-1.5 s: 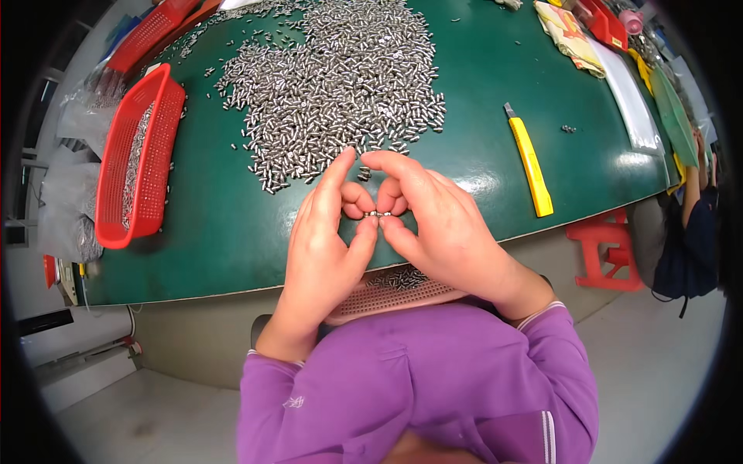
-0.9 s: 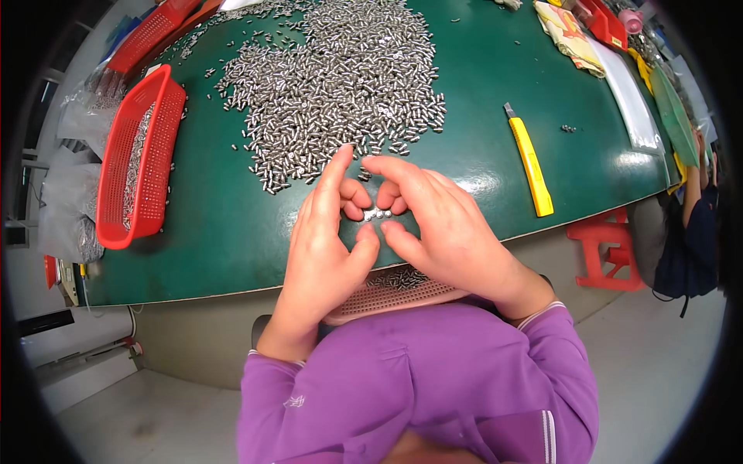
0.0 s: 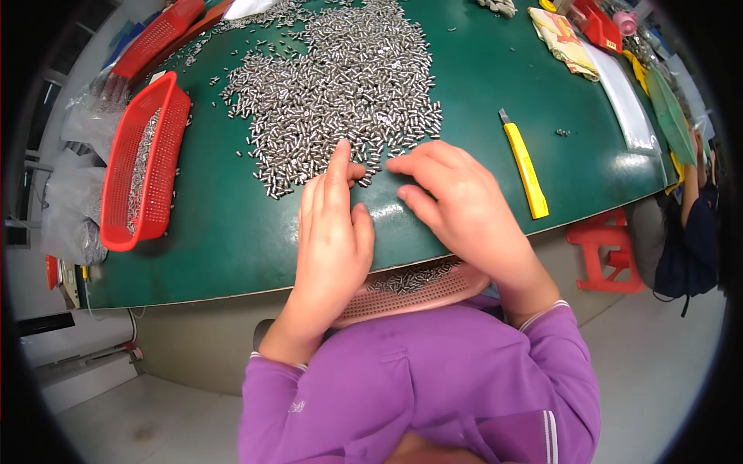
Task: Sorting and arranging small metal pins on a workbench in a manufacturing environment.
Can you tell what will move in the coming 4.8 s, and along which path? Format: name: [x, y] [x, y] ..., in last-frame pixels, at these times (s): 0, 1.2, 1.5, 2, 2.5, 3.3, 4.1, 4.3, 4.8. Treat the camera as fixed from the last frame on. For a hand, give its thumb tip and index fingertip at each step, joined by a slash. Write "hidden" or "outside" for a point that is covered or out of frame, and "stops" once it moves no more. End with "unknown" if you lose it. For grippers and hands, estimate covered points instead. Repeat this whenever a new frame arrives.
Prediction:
small bunch of metal pins: hidden [362, 205] [365, 206] [367, 208] [368, 206] [369, 206] [368, 207] [368, 209] [375, 214]
left hand: [351, 209]/[342, 140] [356, 213]/[343, 148] [353, 213]/[337, 148] [351, 209]/[339, 153] [353, 215]/[335, 152] [355, 213]/[338, 151] [359, 213]/[343, 156] [360, 214]/[345, 158] [363, 221]/[356, 165]
right hand: [404, 201]/[397, 176] [382, 216]/[385, 204] [382, 214]/[387, 204] [381, 218]/[383, 206] [388, 208]/[382, 196] [389, 208]/[389, 199] [386, 207]/[390, 200] [384, 208]/[389, 200] [389, 218]/[394, 206]

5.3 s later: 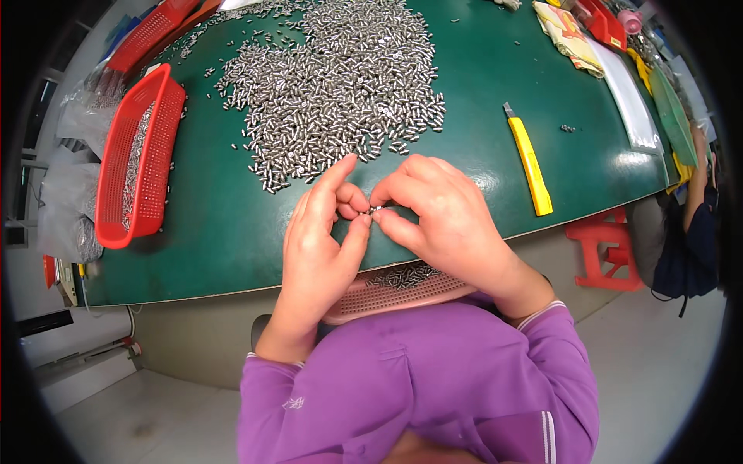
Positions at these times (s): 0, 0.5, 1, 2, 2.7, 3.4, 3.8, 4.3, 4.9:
left hand: [362, 218]/[352, 157] [360, 211]/[358, 159] [359, 214]/[360, 163] [356, 215]/[349, 154] [350, 213]/[332, 143] [338, 206]/[309, 142] [360, 191]/[344, 127] [363, 210]/[350, 147] [360, 213]/[357, 153]
right hand: [384, 214]/[387, 203] [388, 211]/[390, 202] [382, 211]/[386, 203] [379, 212]/[383, 200] [379, 211]/[380, 198] [403, 272]/[390, 259] [404, 181]/[395, 148] [390, 209]/[384, 189] [384, 218]/[390, 201]

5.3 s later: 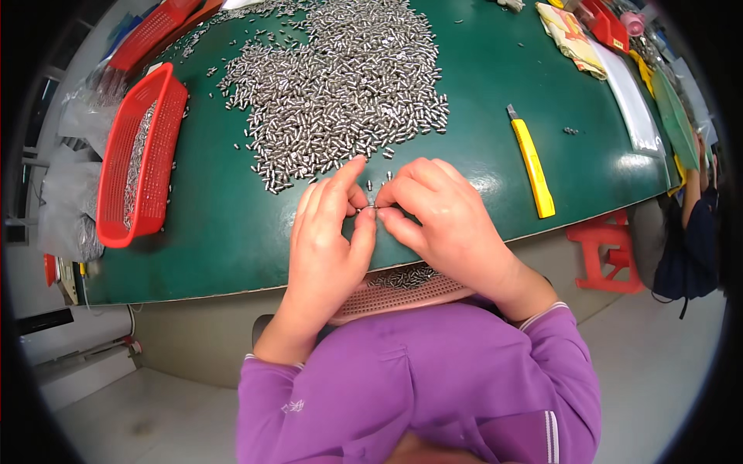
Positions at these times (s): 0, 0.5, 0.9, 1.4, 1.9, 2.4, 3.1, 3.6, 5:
small bunch of metal pins: hidden hidden hidden hidden hidden hidden hidden [386, 188] [375, 210]
left hand: [364, 211]/[363, 159] [359, 216]/[360, 158] [364, 217]/[356, 150] [364, 214]/[356, 152] [366, 216]/[361, 160] [355, 221]/[357, 156] [335, 211]/[327, 143] [364, 202]/[358, 138] [371, 215]/[373, 155]
right hand: [388, 214]/[393, 205] [388, 213]/[392, 202] [389, 212]/[392, 200] [390, 210]/[391, 197] [389, 210]/[394, 200] [392, 215]/[395, 203] [395, 258]/[388, 244] [396, 200]/[392, 181] [399, 215]/[401, 207]

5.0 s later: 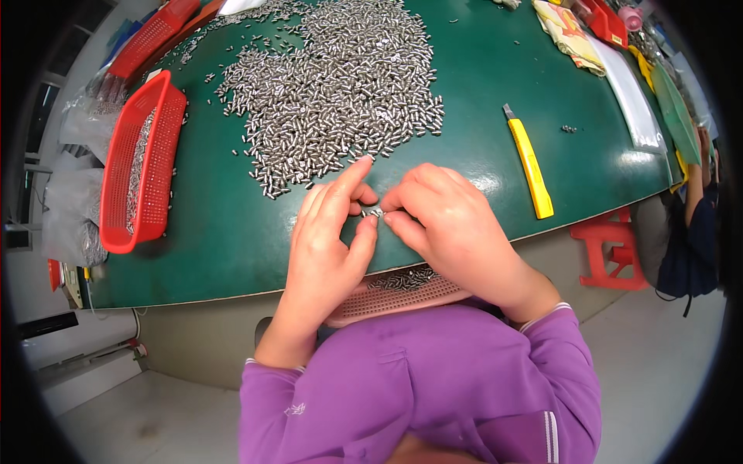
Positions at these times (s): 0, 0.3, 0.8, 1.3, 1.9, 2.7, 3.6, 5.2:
left hand: [368, 218]/[368, 159] [367, 219]/[368, 165] [360, 223]/[364, 162] [359, 219]/[352, 151] [352, 219]/[339, 159] [352, 220]/[340, 157] [365, 220]/[361, 163] [360, 221]/[353, 162]
right hand: [395, 218]/[397, 210] [395, 219]/[390, 208] [395, 218]/[373, 202] [384, 228]/[380, 208] [388, 226]/[374, 214] [381, 226]/[373, 207] [395, 226]/[387, 212] [386, 220]/[371, 181]

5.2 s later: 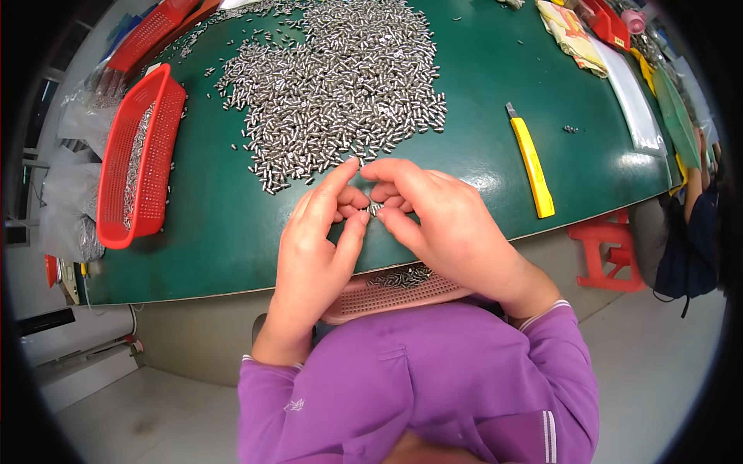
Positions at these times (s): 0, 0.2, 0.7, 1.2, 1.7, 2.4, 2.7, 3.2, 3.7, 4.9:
left hand: [361, 216]/[357, 157] [363, 217]/[356, 157] [359, 230]/[354, 157] [331, 218]/[308, 146] [354, 191]/[345, 129] [360, 213]/[360, 148] [359, 210]/[363, 150] [358, 210]/[360, 152] [356, 211]/[359, 152] [351, 208]/[340, 146]
right hand: [388, 216]/[375, 176] [383, 215]/[370, 175] [387, 225]/[370, 181] [371, 231]/[370, 213] [409, 209]/[404, 181] [393, 211]/[396, 197] [383, 216]/[390, 202] [381, 217]/[383, 205] [390, 209]/[394, 201] [380, 217]/[377, 192]

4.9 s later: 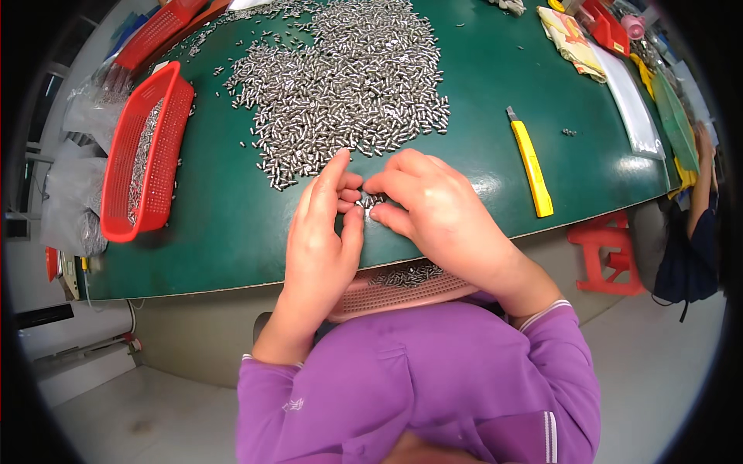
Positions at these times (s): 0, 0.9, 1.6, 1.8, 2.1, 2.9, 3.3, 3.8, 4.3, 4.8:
small bunch of metal pins: [369, 201] [370, 203] [366, 203] [366, 204] [368, 204] [371, 211] [375, 210] [373, 212] [371, 210] [352, 216]
left hand: [353, 208]/[344, 146] [360, 216]/[349, 150] [362, 214]/[354, 151] [360, 213]/[356, 153] [360, 215]/[351, 151] [361, 220]/[353, 161] [352, 215]/[351, 160] [343, 214]/[331, 159] [350, 220]/[344, 155] [332, 215]/[309, 150]
right hand: [382, 216]/[378, 191] [388, 210]/[386, 199] [389, 208]/[391, 199] [388, 208]/[391, 201] [387, 207]/[382, 195] [388, 215]/[386, 200] [386, 219]/[387, 199] [385, 219]/[387, 200] [385, 219]/[385, 199] [367, 226]/[361, 206]

